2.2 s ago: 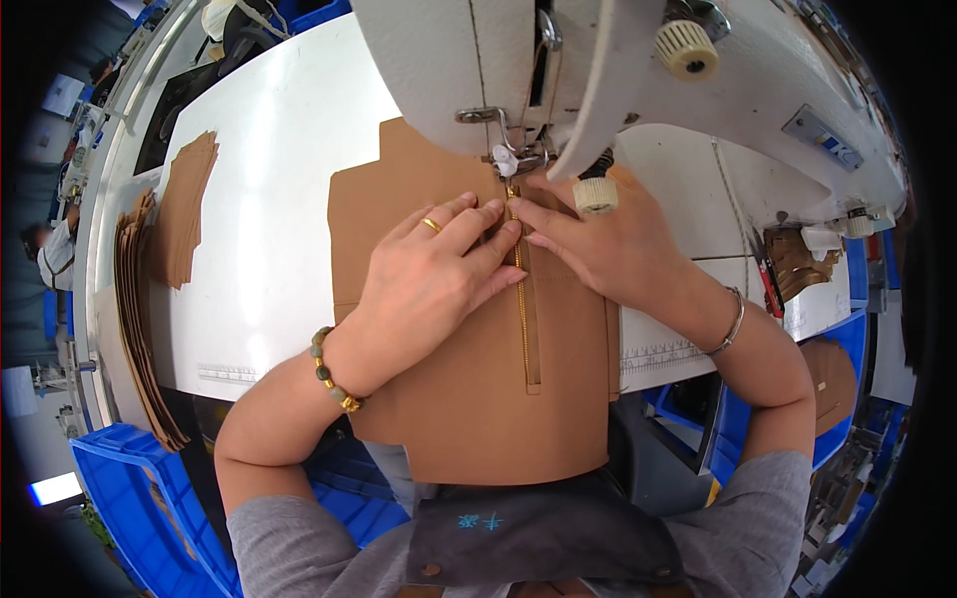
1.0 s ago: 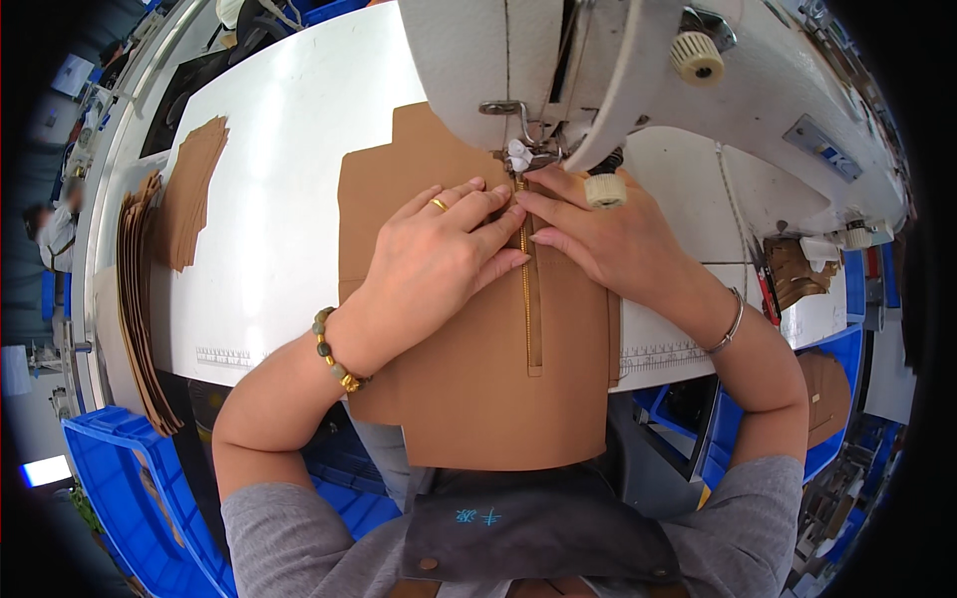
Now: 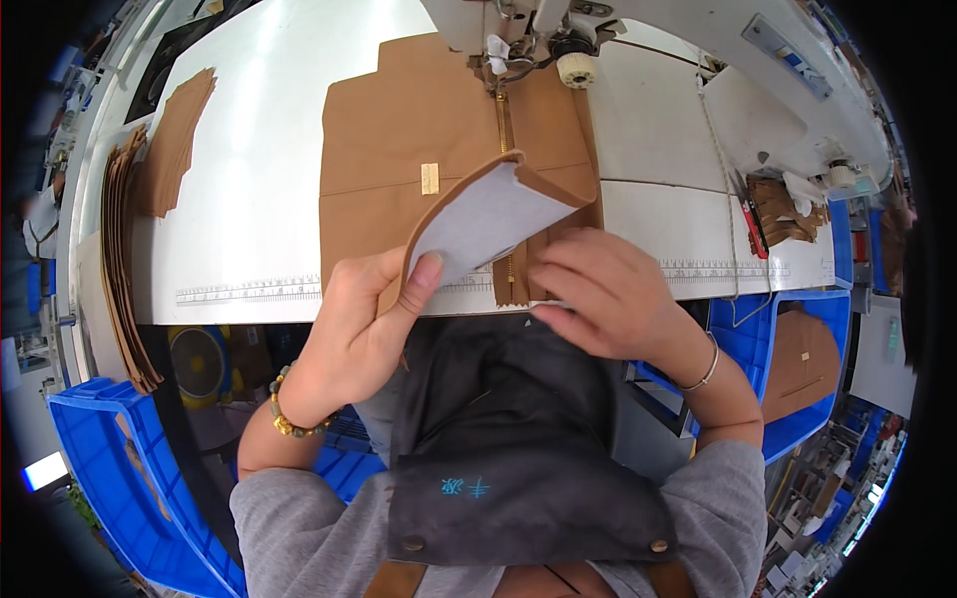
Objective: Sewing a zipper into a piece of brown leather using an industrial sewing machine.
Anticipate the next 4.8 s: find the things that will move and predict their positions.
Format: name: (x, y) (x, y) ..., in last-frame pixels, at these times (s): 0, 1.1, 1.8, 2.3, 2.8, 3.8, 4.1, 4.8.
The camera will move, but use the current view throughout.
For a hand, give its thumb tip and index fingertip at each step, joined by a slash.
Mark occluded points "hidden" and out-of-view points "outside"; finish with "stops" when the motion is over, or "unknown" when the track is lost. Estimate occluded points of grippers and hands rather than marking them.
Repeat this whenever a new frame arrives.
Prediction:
brown leather panel with gold zipper: (461, 167) (468, 202) (464, 200) (463, 200) (479, 208) (480, 215) (479, 212) (479, 201)
left hand: (435, 260)/(439, 282) (483, 345)/(510, 286) (518, 380)/(505, 294) (497, 276)/(496, 188) (502, 282)/(491, 156) (504, 280)/(491, 148) (506, 275)/(491, 144) (505, 263)/(490, 136)
right hand: (542, 299)/(553, 280) (557, 344)/(538, 311) (592, 292)/(599, 275) (534, 317)/(538, 291) (512, 194)/(528, 139) (516, 194)/(516, 127) (518, 190)/(513, 113) (515, 184)/(515, 113)

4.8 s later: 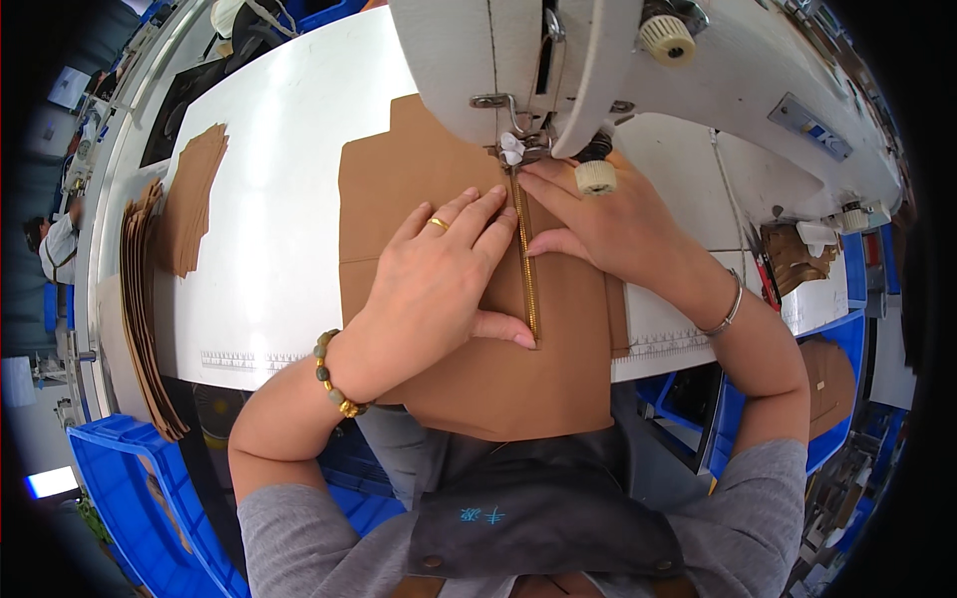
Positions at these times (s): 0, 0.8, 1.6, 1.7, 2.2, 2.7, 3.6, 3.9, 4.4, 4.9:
brown leather panel with gold zipper: (496, 278) (498, 269) (497, 248) (496, 232) (499, 205) (496, 192) (477, 179) (479, 178) (472, 177) (455, 160)
left hand: (523, 338)/(506, 212) (514, 324)/(507, 237) (512, 294)/(502, 206) (512, 279)/(500, 193) (498, 267)/(492, 215) (509, 292)/(502, 208) (505, 284)/(500, 217) (509, 302)/(506, 235) (513, 300)/(512, 227) (514, 255)/(504, 187)
right hand: (532, 257)/(530, 185) (548, 311)/(535, 238) (545, 300)/(532, 231) (542, 296)/(530, 228) (542, 294)/(534, 242) (539, 298)/(528, 242) (542, 270)/(530, 224) (546, 278)/(538, 242) (547, 283)/(536, 235) (543, 244)/(534, 194)

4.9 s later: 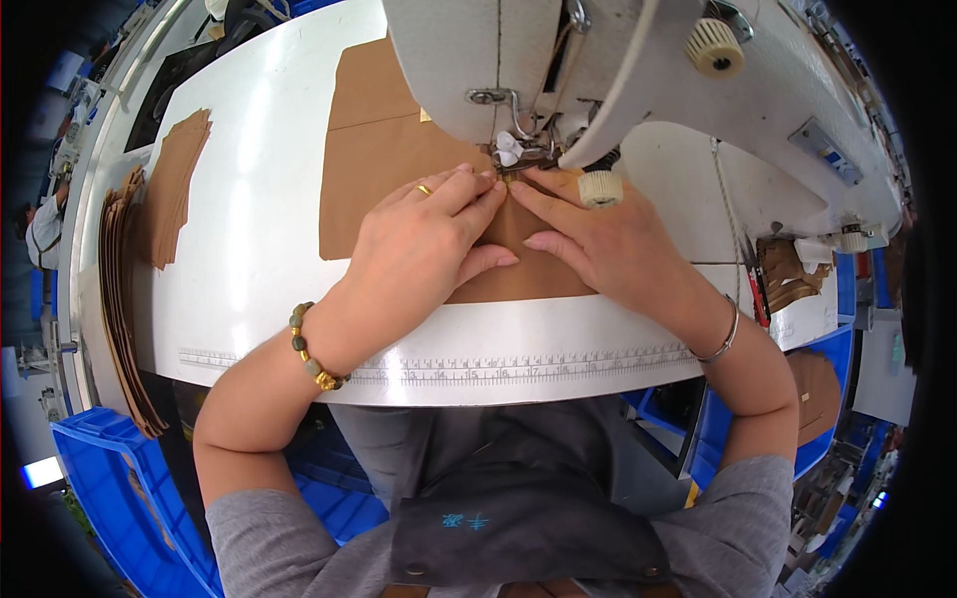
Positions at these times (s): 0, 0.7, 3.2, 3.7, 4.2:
brown leather panel with gold zipper: (444, 155) (441, 151) (426, 156) (424, 156) (446, 173)
left hand: (501, 258)/(495, 186) (500, 259)/(497, 187) (504, 249)/(489, 187) (506, 246)/(492, 186) (541, 268)/(531, 201)
right hand: (533, 247)/(525, 195) (538, 232)/(527, 190) (890, 227)/(886, 220) unknown

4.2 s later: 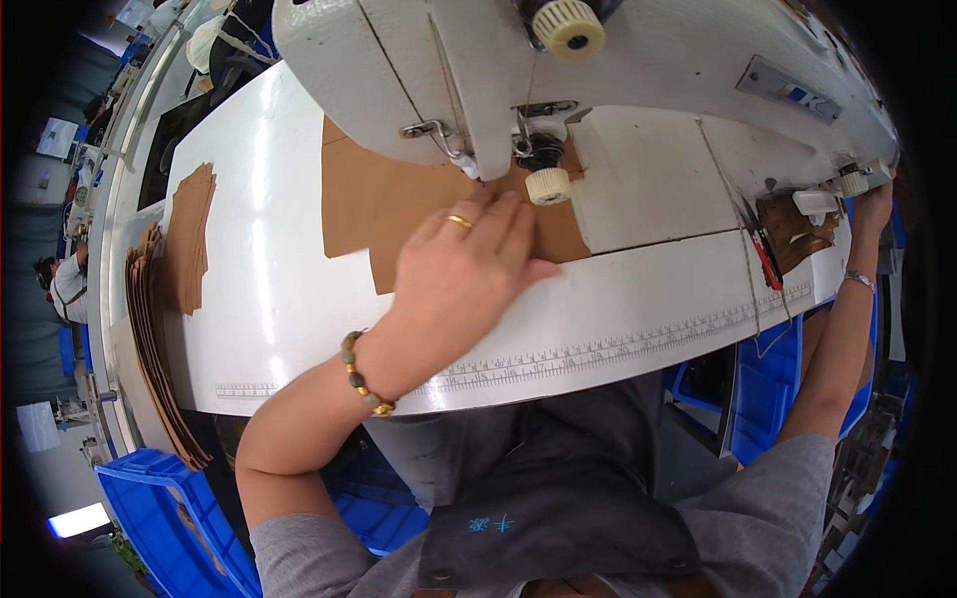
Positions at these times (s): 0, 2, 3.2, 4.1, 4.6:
brown leather panel with gold zipper: (434, 191) (589, 178) (581, 218) (523, 178) (512, 168)
left hand: (539, 266)/(518, 204) (501, 214)/(518, 182) (485, 256)/(504, 216) (461, 259)/(482, 219) (429, 239)/(416, 208)

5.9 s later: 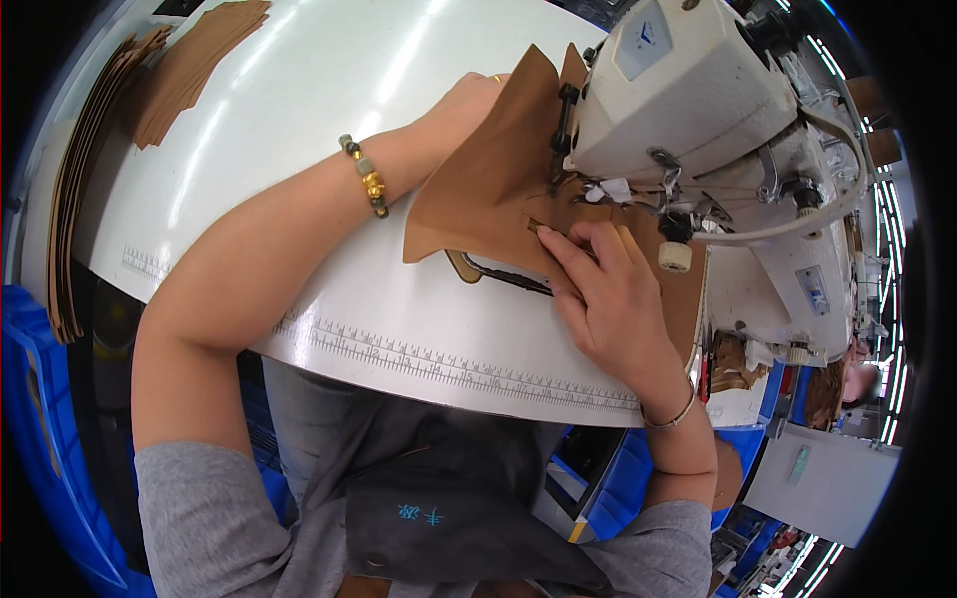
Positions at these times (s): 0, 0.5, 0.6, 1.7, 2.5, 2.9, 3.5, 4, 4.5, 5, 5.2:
brown leather panel with gold zipper: (561, 206) (555, 202) (559, 201) (573, 209) (583, 213) (583, 217) (588, 215) stops
left hand: (520, 142)/(525, 126) (495, 74)/(493, 50) (478, 60)/(470, 23) (500, 271)/(520, 212) (521, 257)/(543, 211) (524, 254)/(541, 213) (530, 262)/(539, 219) (526, 258)/(541, 213) (529, 263)/(541, 216) stops
right hand: (556, 286)/(550, 235) (528, 298)/(542, 220) (527, 298)/(541, 218) (545, 321)/(559, 231) (567, 338)/(591, 235) (875, 309)/(869, 302) (852, 351)/(847, 336) (862, 335)/(854, 327) stops

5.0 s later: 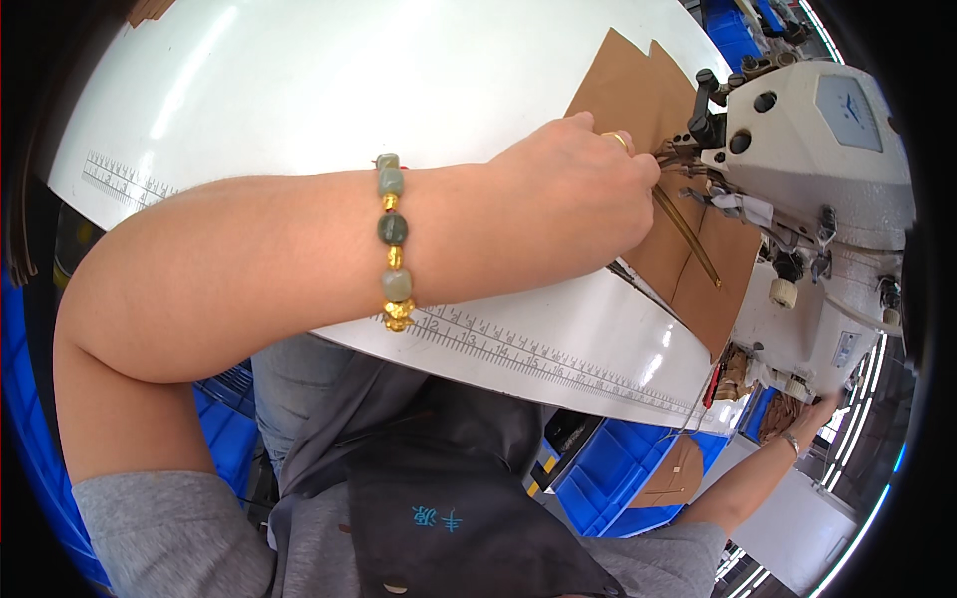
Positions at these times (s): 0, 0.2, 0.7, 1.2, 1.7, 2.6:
brown leather panel with gold zipper: (674, 205) (675, 205) (667, 213) (677, 231) (696, 221) (700, 222)
left hand: (601, 240)/(616, 191) (600, 238)/(616, 191) (596, 230)/(628, 185) (583, 217)/(622, 179) (585, 219)/(621, 181) (588, 207)/(622, 173)
right hand: (840, 383)/(836, 372) (837, 387)/(833, 375) (815, 393)/(816, 377) (643, 236)/(657, 217) (633, 225)/(635, 209) (635, 223)/(639, 202)

